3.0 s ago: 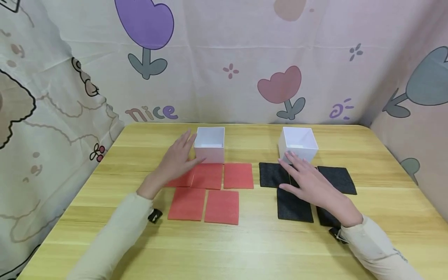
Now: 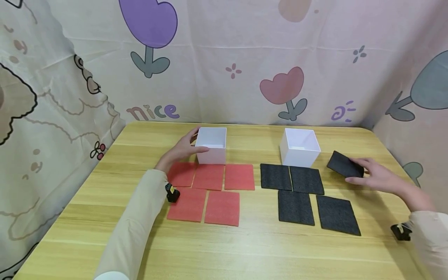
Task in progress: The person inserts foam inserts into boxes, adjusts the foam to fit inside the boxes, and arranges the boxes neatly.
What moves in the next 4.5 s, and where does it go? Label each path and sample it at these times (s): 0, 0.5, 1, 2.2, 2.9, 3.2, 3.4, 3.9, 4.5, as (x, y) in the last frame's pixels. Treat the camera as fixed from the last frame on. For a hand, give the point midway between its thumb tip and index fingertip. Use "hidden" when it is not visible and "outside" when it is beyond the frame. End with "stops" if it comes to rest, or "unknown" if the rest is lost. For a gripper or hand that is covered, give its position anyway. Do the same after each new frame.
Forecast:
black foam square: (346, 166) (345, 146) (321, 131) (242, 131) (217, 135) (211, 138) stops
right hand: (347, 169) (347, 149) (322, 134) (243, 133) (217, 136) (212, 137) (210, 138) (209, 135) (197, 145)

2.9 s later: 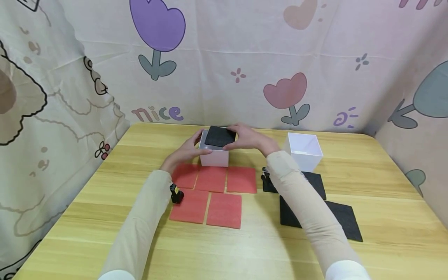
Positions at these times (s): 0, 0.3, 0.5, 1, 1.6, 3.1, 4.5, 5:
right hand: (221, 138) (216, 139) (214, 140) (213, 138) (201, 146) (208, 150) (277, 180) (311, 197)

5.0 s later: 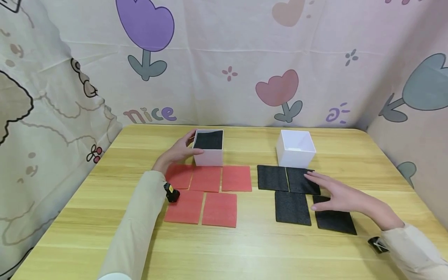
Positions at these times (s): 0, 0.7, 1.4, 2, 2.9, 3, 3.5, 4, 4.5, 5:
black foam square: (335, 215) (335, 215) (334, 213) (325, 205) (286, 173) (282, 170) (267, 159) (252, 151) (242, 146) (227, 141)
right hand: (305, 193) (329, 211) (332, 217) (320, 208) (283, 177) (280, 173) (264, 160) (250, 152) (239, 146) (224, 141)

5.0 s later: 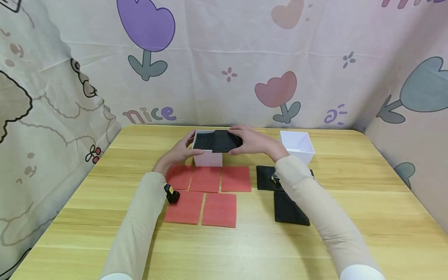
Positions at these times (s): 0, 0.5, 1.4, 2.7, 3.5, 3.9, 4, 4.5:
black foam square: (227, 142) (209, 140) stops
right hand: (224, 142) (207, 140) (204, 141) (196, 151) (193, 155) (193, 149) stops

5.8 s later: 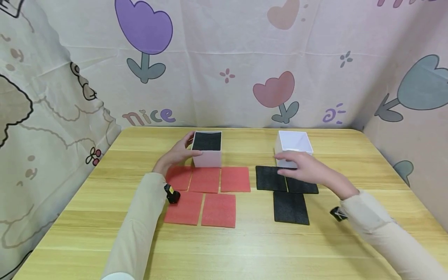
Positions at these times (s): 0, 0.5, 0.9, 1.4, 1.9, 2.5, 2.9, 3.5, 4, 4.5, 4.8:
black foam square: (301, 183) (301, 183) (301, 183) (301, 181) (304, 182) (303, 178) (288, 177) (266, 164) (250, 152) (235, 141) (222, 140)
right hand: (274, 165) (307, 178) (306, 181) (304, 183) (306, 184) (306, 181) (291, 178) (270, 165) (252, 153) (236, 143) (222, 141)

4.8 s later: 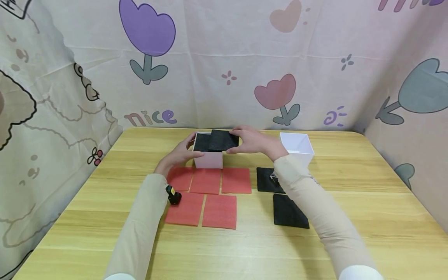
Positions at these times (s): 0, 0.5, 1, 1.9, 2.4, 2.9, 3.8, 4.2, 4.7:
black foam square: (223, 141) (210, 142) stops
right hand: (224, 142) (211, 142) (207, 143) (207, 142) (193, 154) (196, 154) (195, 151) (196, 151) (210, 148)

